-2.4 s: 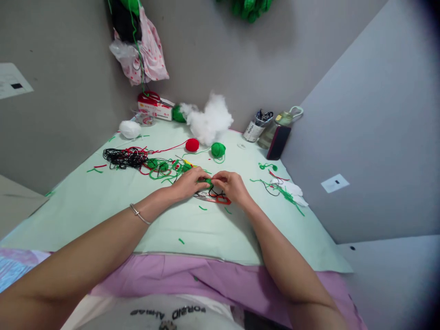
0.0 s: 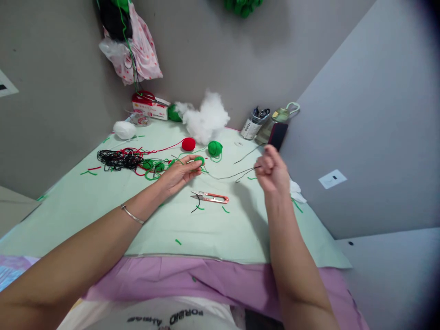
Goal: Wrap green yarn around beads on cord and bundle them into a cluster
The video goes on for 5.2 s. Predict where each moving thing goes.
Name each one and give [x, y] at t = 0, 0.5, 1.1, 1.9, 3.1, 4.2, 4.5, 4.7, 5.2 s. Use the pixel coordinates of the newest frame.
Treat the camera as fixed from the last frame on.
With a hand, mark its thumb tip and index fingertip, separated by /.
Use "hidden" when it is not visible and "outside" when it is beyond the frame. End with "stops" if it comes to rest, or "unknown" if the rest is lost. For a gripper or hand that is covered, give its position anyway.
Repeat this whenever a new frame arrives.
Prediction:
small green yarn-wrapped bead: [199, 161] [209, 167] [210, 172] [215, 188] [206, 162] [210, 166] [212, 169] [208, 164] [212, 177]
black yarn strand on a needle: [241, 173] [220, 184] [219, 185] [221, 180] [216, 187] [215, 193] [218, 192] [215, 189] [211, 196]
left hand: [202, 163]/[200, 159] [205, 166]/[210, 163] [208, 168]/[212, 168] [217, 193]/[213, 187] [209, 168]/[206, 159] [212, 168]/[204, 166] [214, 172]/[208, 170] [211, 167]/[206, 164] [215, 182]/[215, 177]
right hand: [267, 147]/[268, 154] [228, 161]/[226, 159] [224, 167]/[225, 176] [226, 160]/[228, 173] [213, 173]/[215, 177] [212, 171]/[216, 175] [215, 167]/[219, 172] [214, 171]/[216, 168] [217, 172]/[217, 176]

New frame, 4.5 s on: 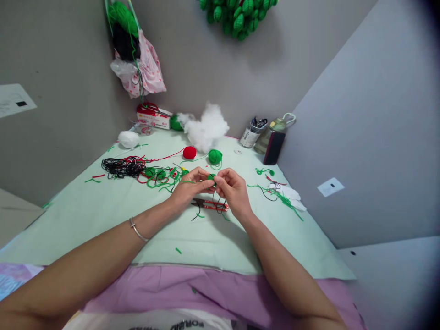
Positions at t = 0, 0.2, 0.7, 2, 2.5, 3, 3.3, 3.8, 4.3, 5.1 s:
small green yarn-wrapped bead: [212, 178] [208, 173] [212, 185] [207, 178] [205, 175] [202, 171] [204, 175] [208, 174] [206, 176] [203, 172]
black yarn strand on a needle: [217, 200] [214, 197] [211, 203] [219, 194] [225, 193] [214, 192] [217, 199] [216, 198] [214, 199] [214, 194]
left hand: [214, 180]/[208, 179] [211, 176]/[206, 173] [215, 190]/[215, 185] [210, 181]/[211, 174] [208, 178]/[208, 170] [205, 173]/[207, 165] [208, 178]/[209, 170] [208, 176]/[213, 170] [207, 179]/[210, 171] [205, 175]/[206, 167]
right hand: [215, 175]/[219, 180] [214, 179]/[215, 176] [216, 180]/[217, 184] [216, 182]/[212, 191] [224, 175]/[222, 173] [210, 181]/[203, 187] [209, 183]/[203, 187] [210, 183]/[204, 189] [207, 186]/[200, 192] [217, 180]/[216, 184]

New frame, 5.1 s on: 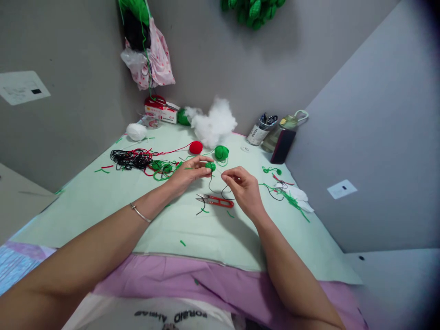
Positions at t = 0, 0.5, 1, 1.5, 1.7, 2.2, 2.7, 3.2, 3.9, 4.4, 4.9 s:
small green yarn-wrapped bead: [210, 167] [212, 168] [214, 171] [214, 174] [214, 173] [217, 182] [218, 183] [213, 172] stops
black yarn strand on a needle: [220, 190] [216, 190] [213, 190] [209, 190] [209, 189] [231, 182] [251, 171] [230, 182] [229, 189] [222, 189] [221, 190]
left hand: [212, 170]/[213, 162] [213, 174]/[215, 163] [215, 174]/[217, 166] [218, 177]/[219, 169] [217, 178]/[216, 168] [220, 187]/[218, 181] [221, 188]/[219, 180] [216, 177]/[216, 169] [214, 176]/[215, 167] [215, 178]/[216, 168] [215, 180]/[216, 170]
right hand: [224, 176]/[223, 180] [223, 180]/[222, 183] [219, 179]/[219, 183] [216, 179]/[222, 179] [220, 175]/[221, 177] [252, 157]/[251, 167] [296, 151]/[297, 153] [245, 166]/[242, 168] [239, 170]/[237, 172] [228, 177]/[223, 181] [228, 179]/[223, 183]

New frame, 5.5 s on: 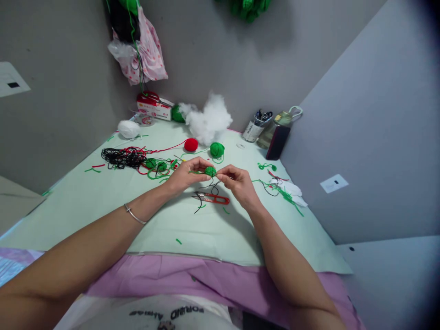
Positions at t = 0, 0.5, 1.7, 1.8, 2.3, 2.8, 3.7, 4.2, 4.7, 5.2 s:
small green yarn-wrapped bead: [210, 171] [211, 173] [207, 169] [210, 169] [212, 173] [213, 174] [204, 157] [208, 162] [207, 163] [209, 166]
black yarn strand on a needle: [214, 188] [214, 188] [235, 179] [236, 175] [228, 178] [219, 186] [215, 171] [214, 183] [212, 184] [209, 183]
left hand: [212, 178]/[212, 169] [214, 179]/[212, 172] [212, 174]/[211, 166] [212, 178]/[214, 166] [210, 180]/[216, 169] [212, 180]/[217, 170] [205, 160]/[202, 153] [209, 167]/[205, 158] [210, 168]/[204, 160] [211, 169]/[204, 165]
right hand: [217, 175]/[218, 178] [219, 174]/[219, 174] [259, 153]/[259, 146] [265, 151]/[264, 147] [244, 158]/[244, 155] [223, 167]/[224, 170] [215, 174]/[215, 176] stops

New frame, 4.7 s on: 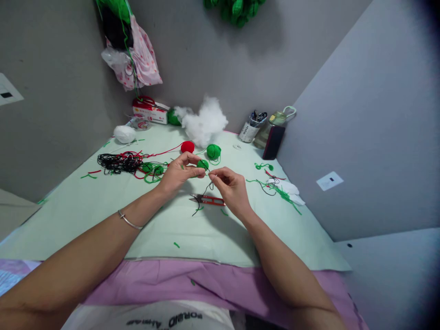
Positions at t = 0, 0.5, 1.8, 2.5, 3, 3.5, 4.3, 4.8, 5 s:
small green yarn-wrapped bead: [203, 165] [205, 169] [207, 180] [208, 177] [206, 174] [206, 179] [200, 163] [203, 166] [204, 167]
black yarn strand on a needle: [208, 186] [205, 185] [216, 181] [233, 181] [210, 185] [214, 173] [217, 165] [211, 186] [212, 187]
left hand: [206, 171]/[200, 163] [207, 171]/[200, 167] [206, 186]/[208, 180] [208, 184]/[211, 175] [207, 179]/[208, 170] [206, 185]/[211, 180] [201, 165]/[199, 159] [204, 169]/[205, 161] [205, 170]/[206, 163]
right hand: [210, 175]/[210, 180] [209, 174]/[210, 178] [233, 160]/[233, 169] [250, 156]/[247, 156] [210, 172]/[212, 177] [219, 165]/[219, 170] [232, 169]/[226, 168] [214, 176]/[211, 180] [214, 176]/[211, 180]

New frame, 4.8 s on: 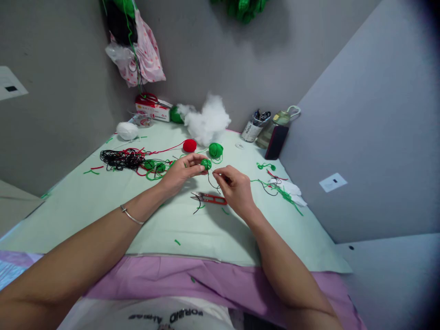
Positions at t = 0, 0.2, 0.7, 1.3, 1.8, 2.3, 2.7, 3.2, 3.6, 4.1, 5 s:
small green yarn-wrapped bead: [206, 164] [206, 165] [209, 168] [207, 170] [209, 178] [207, 182] [208, 174] [208, 171] [207, 171] [207, 171] [209, 174]
black yarn strand on a needle: [213, 184] [214, 185] [213, 187] [207, 185] [222, 174] [247, 172] [228, 186] [214, 186] [214, 186] [215, 186] [211, 188]
left hand: [206, 167]/[207, 160] [207, 168]/[208, 161] [209, 172]/[208, 165] [209, 177]/[207, 168] [209, 185]/[210, 177] [206, 188]/[210, 180] [209, 180]/[211, 170] [210, 176]/[210, 168] [210, 176]/[208, 167] [210, 176]/[209, 168] [211, 180]/[209, 170]
right hand: [216, 175]/[213, 178] [216, 175]/[213, 178] [214, 175]/[214, 179] [213, 174]/[216, 175] [237, 159]/[238, 165] [295, 144]/[294, 154] [238, 164]/[237, 165] [222, 173]/[217, 176] [222, 173]/[217, 176] [222, 175]/[217, 179] [217, 177]/[216, 179]

